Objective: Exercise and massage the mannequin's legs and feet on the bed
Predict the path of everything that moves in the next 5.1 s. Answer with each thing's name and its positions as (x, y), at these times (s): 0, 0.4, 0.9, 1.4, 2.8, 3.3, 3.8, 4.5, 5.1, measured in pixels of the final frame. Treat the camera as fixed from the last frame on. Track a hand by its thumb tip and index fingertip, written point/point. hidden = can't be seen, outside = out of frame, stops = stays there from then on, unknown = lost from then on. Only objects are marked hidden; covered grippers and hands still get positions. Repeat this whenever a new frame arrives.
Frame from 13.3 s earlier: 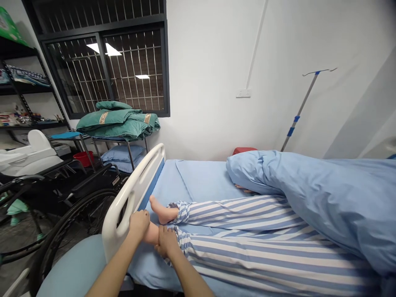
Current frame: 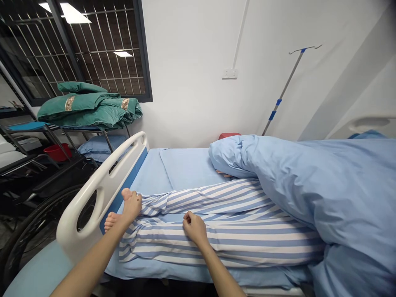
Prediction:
left hand: (138, 201)/(141, 198) (148, 201)/(148, 197) (152, 206)/(155, 197) (148, 207)/(153, 198) (163, 210)/(164, 197) (142, 240)/(152, 227) unknown

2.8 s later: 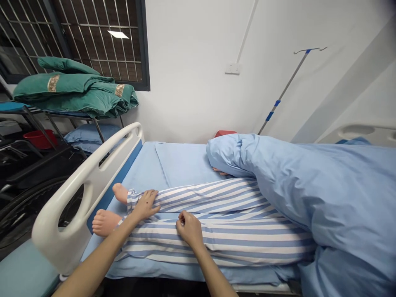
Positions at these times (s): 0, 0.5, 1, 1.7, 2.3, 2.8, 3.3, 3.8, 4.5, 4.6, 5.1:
left hand: (158, 207)/(159, 193) (134, 239)/(145, 224) unknown

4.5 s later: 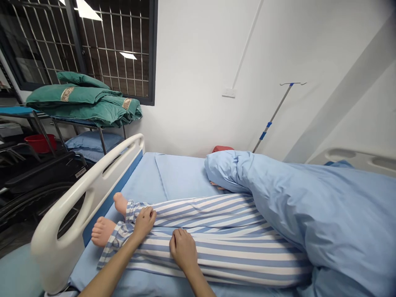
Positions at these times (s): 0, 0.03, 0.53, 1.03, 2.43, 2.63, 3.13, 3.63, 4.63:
left hand: (153, 212)/(154, 216) (153, 211)/(155, 216) (154, 203)/(153, 207) (153, 205)/(154, 204) (154, 204)/(154, 204) (153, 205)/(154, 205) (154, 203)/(153, 206) (161, 189)/(160, 196) (163, 194)/(162, 200)
right hand: (176, 238)/(174, 240) (176, 238)/(174, 240) (176, 237)/(174, 240) (149, 197)/(151, 203) (155, 197)/(155, 204) (154, 197)/(155, 204) (158, 196)/(159, 202) (165, 189)/(164, 198) (170, 191)/(172, 198)

